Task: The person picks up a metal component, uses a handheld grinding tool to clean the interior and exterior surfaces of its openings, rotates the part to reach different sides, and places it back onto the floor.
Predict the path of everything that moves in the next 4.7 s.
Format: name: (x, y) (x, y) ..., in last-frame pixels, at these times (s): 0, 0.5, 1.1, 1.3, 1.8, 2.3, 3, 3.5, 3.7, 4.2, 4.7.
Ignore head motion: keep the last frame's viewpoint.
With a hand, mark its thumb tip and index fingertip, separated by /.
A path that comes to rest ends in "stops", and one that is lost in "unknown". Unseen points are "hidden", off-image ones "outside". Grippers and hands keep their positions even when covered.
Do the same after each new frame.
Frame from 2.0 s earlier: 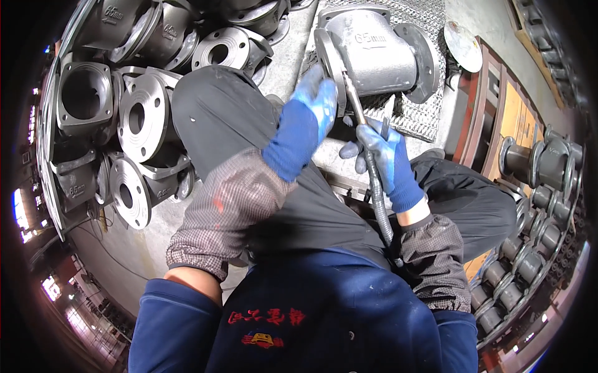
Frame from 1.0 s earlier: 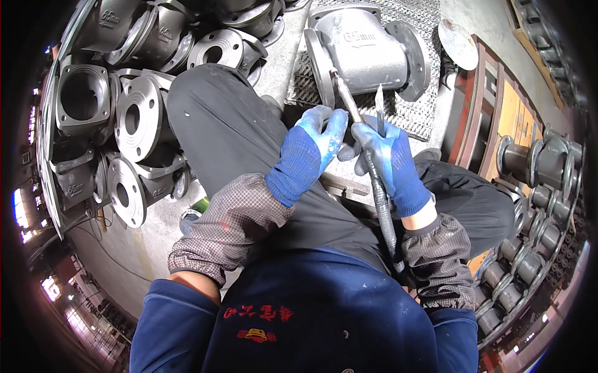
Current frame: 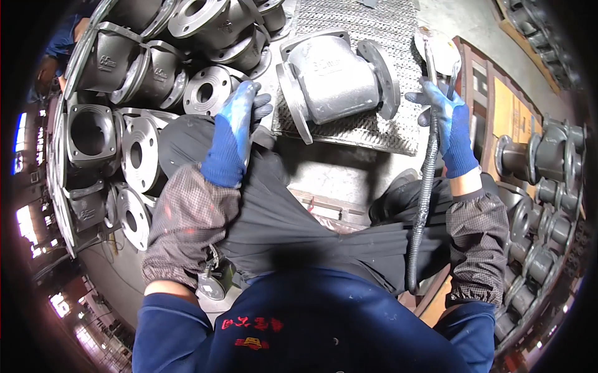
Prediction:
pencil grinder with ribbed hose: (434, 91) (402, 92) (402, 99) (397, 97) (418, 100) (311, 140) (311, 136) stops
flat metal scraper: (452, 84) (413, 74) (421, 74) (424, 75) (434, 75) (337, 121) (337, 113) (337, 109) (331, 110) (333, 111) (338, 111)
left hand: (248, 83)/(261, 86) (280, 70)/(291, 65) (273, 41)/(290, 45) (266, 40)/(282, 47) (287, 35)/(302, 39) (279, 33)/(300, 38) (276, 35)/(294, 41) (279, 35)/(297, 44) (278, 33)/(298, 42) (278, 35)/(291, 40) (275, 34)/(295, 44)
right hand: (429, 80)/(422, 81) (395, 75)/(391, 77) (396, 71)/(381, 77) (392, 69)/(379, 75) (415, 85)/(414, 69) (311, 140)/(305, 121) (311, 134)/(301, 119) (311, 128)/(298, 117) (304, 128)/(295, 115) (308, 128)/(295, 117) (311, 130)/(298, 139)

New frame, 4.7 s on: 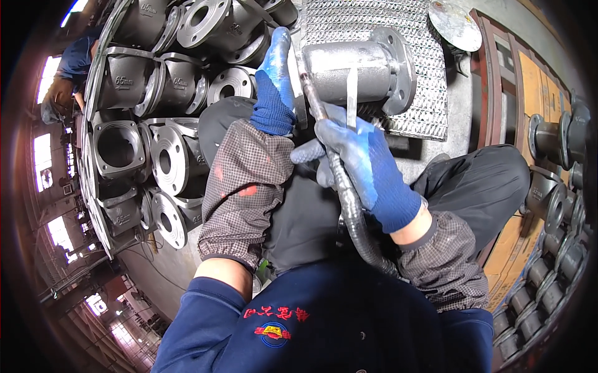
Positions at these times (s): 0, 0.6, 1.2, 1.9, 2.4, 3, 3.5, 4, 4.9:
gray flanged metal valve body: (349, 73) (349, 72) (346, 71) (359, 78) (378, 80) (375, 79) (370, 82) (375, 87) (347, 70)
pencil grinder with ribbed hose: (323, 126) (323, 129) (322, 123) (331, 130) (349, 125) (350, 121) (473, 79) (447, 99) (423, 71)
flat metal scraper: (351, 101) (348, 104) (341, 100) (353, 106) (372, 106) (370, 103) (500, 70) hidden hidden
left hand: (279, 30)/(304, 36) (283, 33)/(306, 37) (278, 33)/(301, 37) (286, 42)/(313, 50) (307, 47)/(328, 50) (305, 66)/(323, 53) (306, 83)/(312, 67) (317, 52)/(324, 38) (267, 26)/(282, 22)
right hand: (325, 123)/(314, 134) (321, 126)/(312, 114) (323, 122)/(315, 109) (329, 126)/(316, 126) (349, 119)/(337, 124) (348, 116)/(339, 114) (473, 75)/(460, 67) (436, 72)/(423, 71) (415, 45)/(402, 42)

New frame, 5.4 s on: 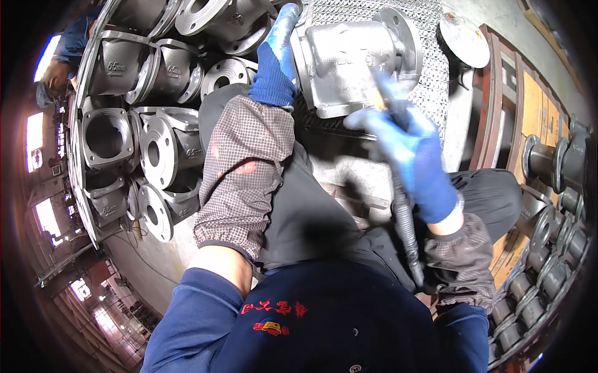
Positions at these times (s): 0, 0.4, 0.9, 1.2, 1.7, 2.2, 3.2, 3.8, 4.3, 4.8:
gray flanged metal valve body: (353, 63) (352, 61) (354, 61) (360, 59) (359, 58) (359, 63) (362, 66) (392, 75) (428, 105) (413, 118)
pencil grinder with ribbed hose: (385, 126) (336, 116) (343, 123) (337, 97) (336, 94) (383, 123) (466, 115) (475, 142) (492, 112) (476, 113)
flat metal scraper: (392, 97) (348, 104) (349, 106) (352, 88) (362, 82) (406, 93) (494, 102) (494, 129) (516, 108) (504, 113)
left hand: (292, 11)/(306, 8) (288, 9)/(303, 9) (291, 5)/(309, 13) (299, 4)/(323, 14) (294, 1)/(322, 13) (306, 1)/(328, 5) (319, 33)/(324, 23) (395, 27)/(364, 9) (425, 130)/(471, 109) (376, 68)/(379, 49)
right hand: (374, 114)/(376, 75) (330, 119)/(332, 97) (338, 132)/(336, 109) (330, 96)/(334, 82) (333, 99)/(334, 86) (382, 119)/(375, 99) (473, 117)/(458, 104) (475, 143)/(466, 129) (492, 106)/(484, 98) (481, 110)/(463, 94)

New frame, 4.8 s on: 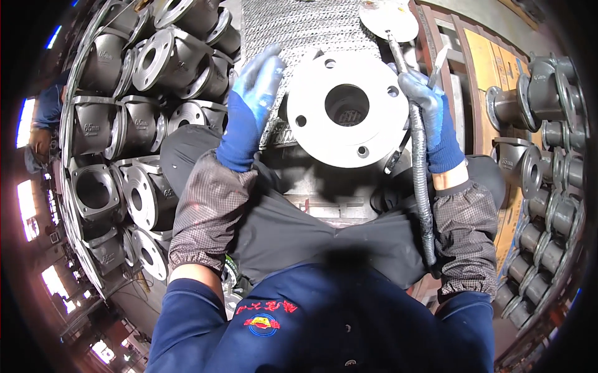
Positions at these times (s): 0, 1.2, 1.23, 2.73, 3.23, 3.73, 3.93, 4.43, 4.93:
gray flanged metal valve body: (344, 108) (270, 118) (273, 117) (329, 97) (332, 95) (335, 106) (339, 107) (327, 110) (335, 108)
pencil grinder with ribbed hose: (407, 82) (363, 81) (368, 73) (392, 88) (391, 82) (352, 69) (345, 77) (338, 88) (343, 81)
flat metal scraper: (436, 71) (373, 50) (382, 53) (412, 77) (411, 72) (343, 50) (319, 62) (299, 81) (313, 65)
left hand: (294, 76)/(296, 57) (248, 88)/(246, 84) (249, 88)/(248, 83) (265, 80)/(282, 75) (269, 95)/(276, 81) (280, 120)/(281, 99) (285, 118)/(287, 98) (277, 123)/(275, 102) (283, 123)/(283, 99)
right hand: (408, 76)/(391, 70) (350, 67)/(353, 66) (357, 64)/(358, 62) (391, 81)/(384, 86) (391, 77)/(383, 76) (361, 68)/(354, 65) (336, 76)/(335, 75) (323, 85)/(323, 86) (332, 83)/(333, 84)

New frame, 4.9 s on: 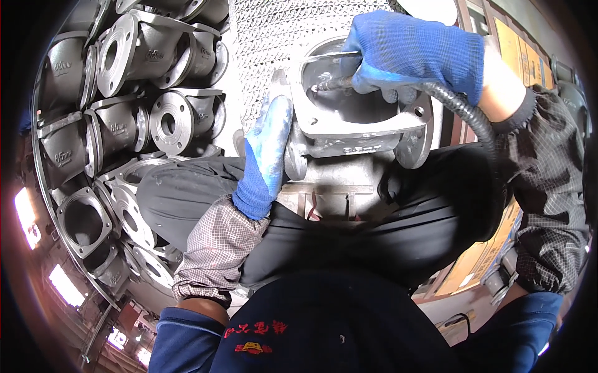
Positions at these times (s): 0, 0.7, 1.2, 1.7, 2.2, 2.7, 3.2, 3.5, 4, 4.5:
gray flanged metal valve body: (355, 106) (356, 106) (353, 101) (354, 98) (302, 95) (307, 97) (285, 85) (275, 82) (287, 51) (272, 74)
pencil grinder with ribbed hose: (376, 82) (380, 81) (423, 44) (430, 83) (380, 110) (385, 137) (368, 81) (357, 100) (370, 86) (368, 78)
flat metal scraper: (335, 55) (328, 63) (389, 27) (457, 77) (400, 91) (400, 94) (385, 61) (369, 63) (380, 51) (375, 35)
left hand: (290, 128)/(290, 98) (290, 127)/(293, 102) (284, 121)/(286, 103) (286, 108)/(291, 77) (258, 123)/(210, 92) (265, 133)/(216, 88) (210, 92)/(200, 62) (186, 77)/(200, 61) (215, 57)/(208, 29) (181, 72)/(202, 51)
right hand: (361, 86)/(360, 83) (363, 77)/(362, 73) (408, 47)/(399, 34) (425, 83)/(423, 74) (374, 93)/(369, 82) (377, 97)/(369, 87) (360, 58)/(357, 61) (349, 66)/(344, 63) (362, 55)/(353, 53) (349, 44)/(335, 43)

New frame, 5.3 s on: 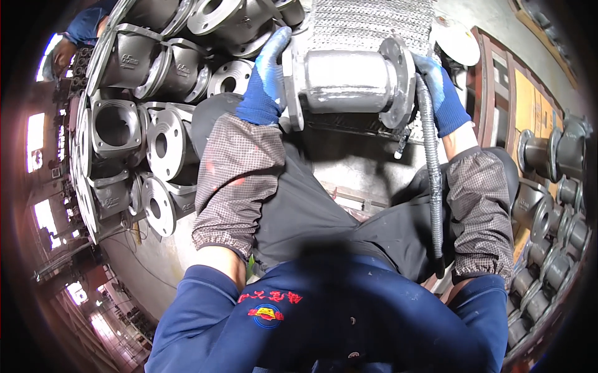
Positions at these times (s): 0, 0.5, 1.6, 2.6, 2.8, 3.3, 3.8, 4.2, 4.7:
gray flanged metal valve body: (348, 84) (352, 76) (354, 79) (359, 104) (355, 102) (345, 100) (346, 99) (347, 99) (357, 99)
pencil grinder with ribbed hose: (420, 84) (414, 79) (402, 93) (426, 94) (422, 93) (401, 134) (404, 134) (452, 91) (424, 95)
flat metal scraper: (424, 59) (428, 60) (444, 95) (437, 60) (432, 62) (404, 125) (410, 131) (481, 88) hidden
left hand: (282, 28)/(302, 31) (290, 31)/(312, 34) (266, 65)/(289, 67) (308, 54)/(306, 37) (300, 48)/(308, 43) (289, 53)/(302, 51) (290, 52)/(304, 53) (288, 49)/(306, 52) (299, 47)/(314, 49)
right hand: (414, 54)/(397, 53) (411, 58)/(401, 58) (408, 99)/(400, 84) (416, 66)/(403, 69) (413, 68)/(408, 74) (402, 143)/(398, 114) (402, 145)/(401, 117) (453, 90)/(446, 74) (409, 73)/(399, 64)

